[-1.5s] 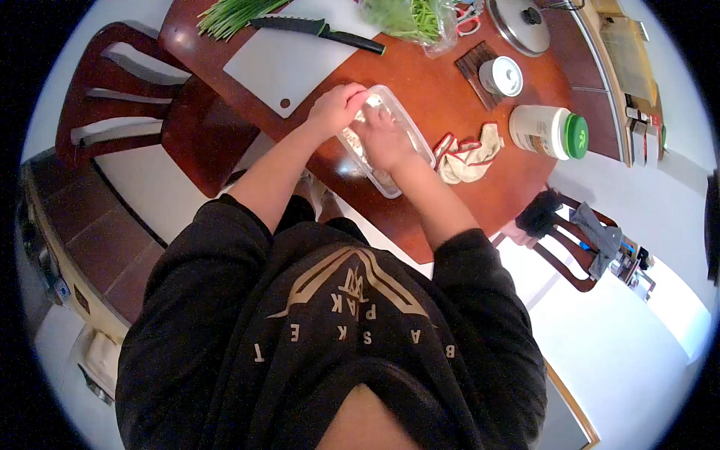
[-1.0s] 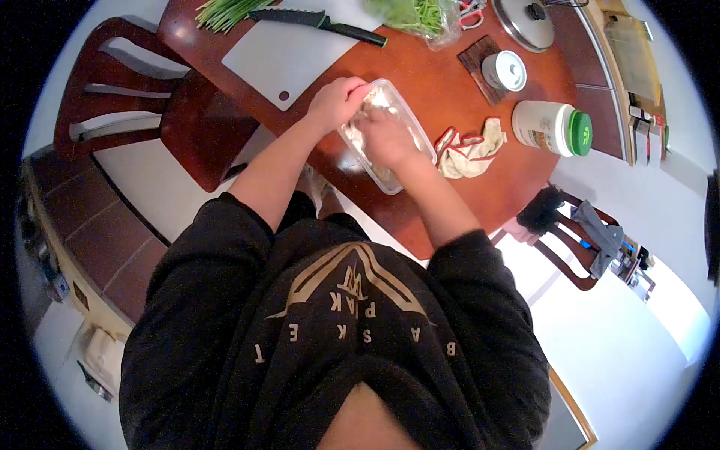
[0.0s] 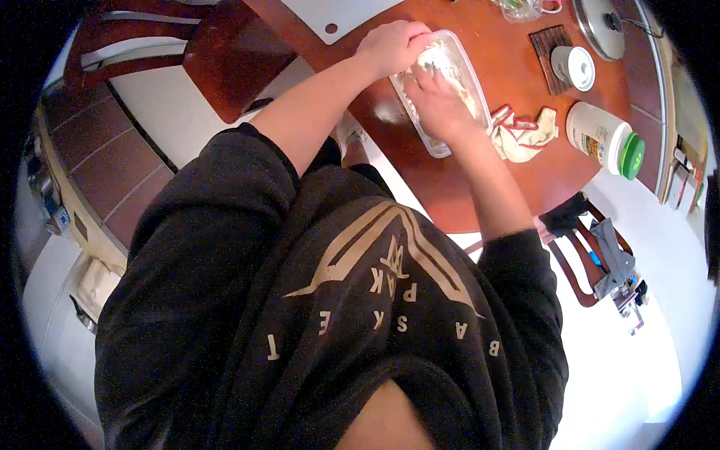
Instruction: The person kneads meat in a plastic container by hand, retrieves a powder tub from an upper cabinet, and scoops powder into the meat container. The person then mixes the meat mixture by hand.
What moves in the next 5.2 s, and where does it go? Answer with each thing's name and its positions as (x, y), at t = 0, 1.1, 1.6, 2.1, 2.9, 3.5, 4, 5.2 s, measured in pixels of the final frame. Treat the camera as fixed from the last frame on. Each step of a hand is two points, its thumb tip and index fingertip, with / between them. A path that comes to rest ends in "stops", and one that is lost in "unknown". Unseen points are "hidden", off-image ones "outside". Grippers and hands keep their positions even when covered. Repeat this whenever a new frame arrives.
clear rectangular plastic container: (440, 93) (443, 91) (448, 94) (448, 103) (455, 85) (451, 82) (441, 104) (443, 103)
pale raw meat slices: (441, 84) (435, 105) (464, 102) (459, 102) (467, 79) (440, 80) (432, 95) (429, 95)
left hand: (429, 38)/(427, 37) (426, 37)/(423, 36) (428, 37)/(429, 29) (416, 58)/(427, 39) (406, 84)/(408, 69) (409, 100)/(417, 95) (400, 118)/(394, 97) (388, 97)/(460, 44)
right hand: (427, 105)/(410, 80) (432, 91)/(426, 73) (429, 84)/(425, 66) (420, 95)/(424, 79) (419, 83)/(439, 67) (440, 73)/(439, 64) (412, 92)/(420, 70) (413, 99)/(423, 70)

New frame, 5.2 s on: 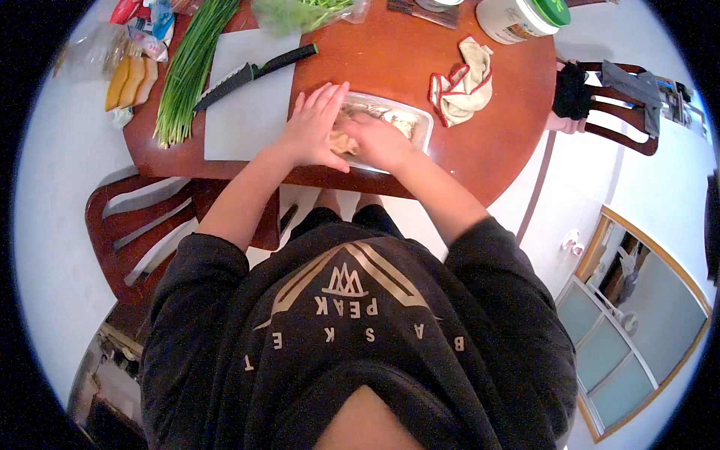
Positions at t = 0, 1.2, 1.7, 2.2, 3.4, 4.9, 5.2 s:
pale raw meat slices: (369, 134) (373, 127) (367, 126) (361, 129) (364, 127) (386, 115) (369, 125)
right hand: (361, 147)/(348, 122) (361, 135)/(368, 123) (376, 127)/(379, 114) (368, 136)/(357, 118) (379, 127)/(365, 117) (354, 140)/(337, 133) (388, 131)/(371, 119)

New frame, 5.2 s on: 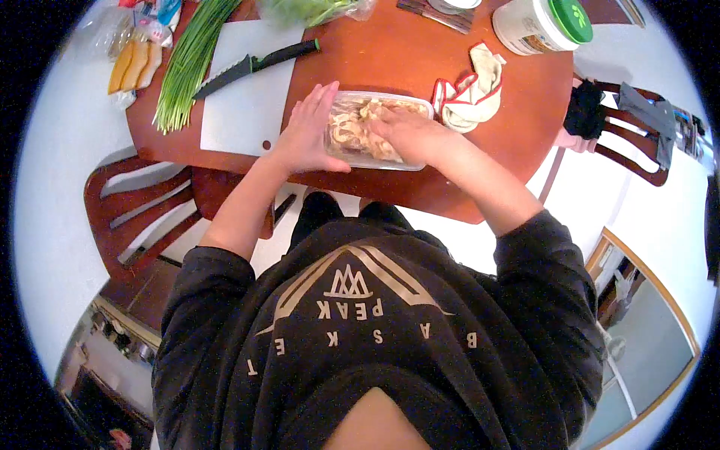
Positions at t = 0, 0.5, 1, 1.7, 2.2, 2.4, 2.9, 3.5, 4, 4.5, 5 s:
right hand: (383, 136)/(367, 122) (375, 130)/(371, 103) (361, 126)/(379, 109) (381, 126)/(388, 115) (380, 138)/(395, 124) (374, 129)/(385, 114) (361, 139)/(370, 113) (350, 129)/(341, 116) (353, 128)/(345, 121) (365, 133)/(357, 125) (360, 148)/(347, 135)

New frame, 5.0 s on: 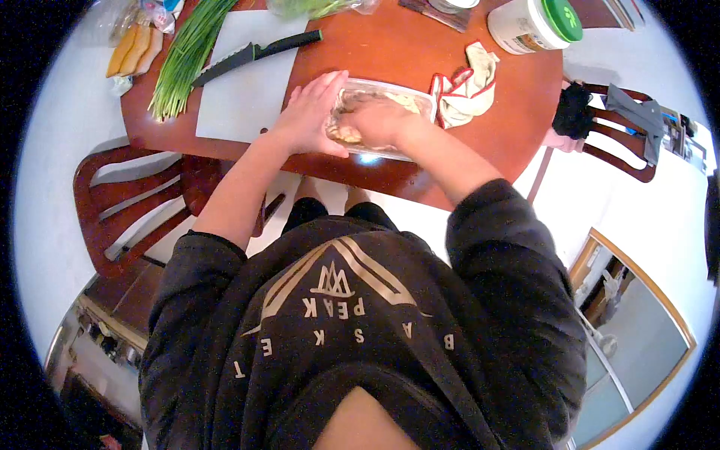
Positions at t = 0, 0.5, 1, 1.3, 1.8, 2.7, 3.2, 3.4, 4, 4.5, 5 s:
pale raw meat slices: (371, 120) (365, 126) (367, 121) (365, 122) (370, 124) (362, 119) (369, 118) (359, 119) (363, 116) (360, 116) (350, 117)
right hand: (360, 136)/(347, 124) (361, 116)/(352, 109) (379, 127)/(362, 114) (359, 126)/(348, 117) (375, 127)/(360, 105) (370, 129)/(374, 104) (360, 118)/(372, 100) (362, 117)/(375, 97) (354, 111)/(372, 103) (347, 105)/(357, 101) (332, 119)/(337, 101)

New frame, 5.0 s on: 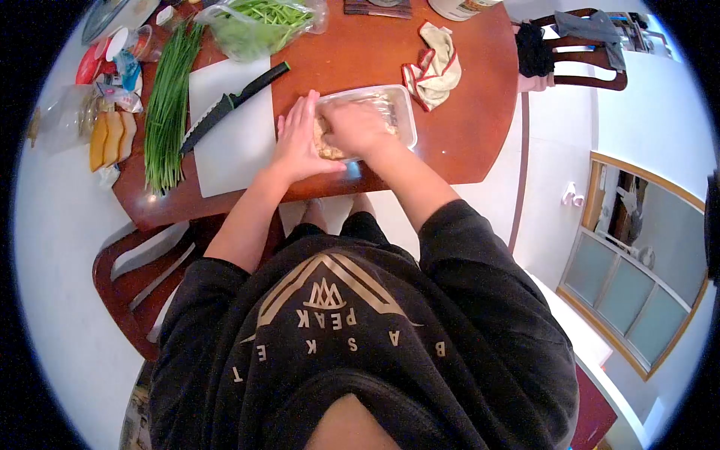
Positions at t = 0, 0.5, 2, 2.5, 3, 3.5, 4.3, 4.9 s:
pale raw meat slices: (343, 130) (369, 114) (350, 133) (358, 135) (355, 133) (354, 134) (366, 130) (361, 125)
right hand: (328, 138)/(326, 121) (333, 146)/(314, 129) (356, 130)/(344, 129) (348, 121)/(333, 118) (355, 126)/(340, 123) (362, 133)/(348, 129) (347, 135)/(340, 136) (355, 133)/(342, 130)

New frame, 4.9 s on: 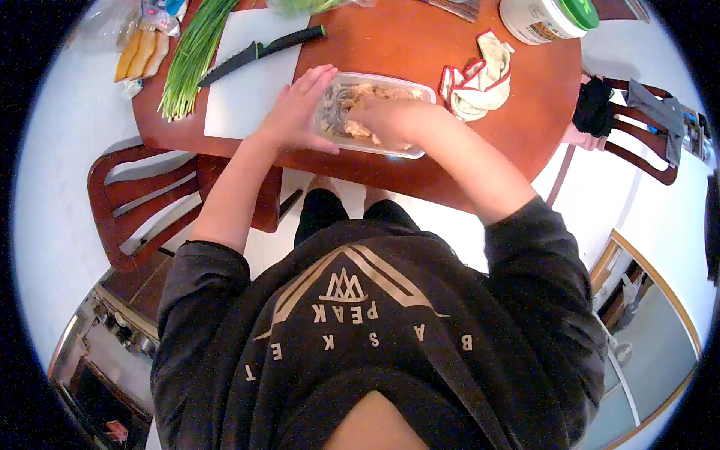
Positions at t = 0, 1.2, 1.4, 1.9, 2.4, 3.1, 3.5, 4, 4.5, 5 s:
clear rectangular plastic container: (375, 114) (363, 113) (363, 114) (363, 112) (368, 110) (368, 110) (366, 108) (364, 107) (366, 96) (379, 102)
pale raw meat slices: (375, 114) (375, 112) (356, 120) (368, 118) (379, 109) (359, 111) (358, 110) (367, 112) (361, 96) (386, 92)
left hand: (331, 146)/(335, 70) (329, 143)/(327, 70) (327, 144)/(326, 70) (325, 147)/(324, 68) (330, 144)/(328, 66) (330, 143)/(327, 66) (330, 139)/(324, 66) (329, 141)/(323, 66) (342, 140)/(308, 80) (354, 70)/(348, 69)
right hand: (365, 120)/(354, 113) (336, 115)/(329, 107) (366, 120)/(354, 104) (345, 121)/(340, 110) (356, 116)/(344, 100) (373, 106)/(364, 92) (355, 102)/(353, 96) (375, 108)/(369, 96) (361, 105)/(355, 88) (352, 128)/(351, 113)

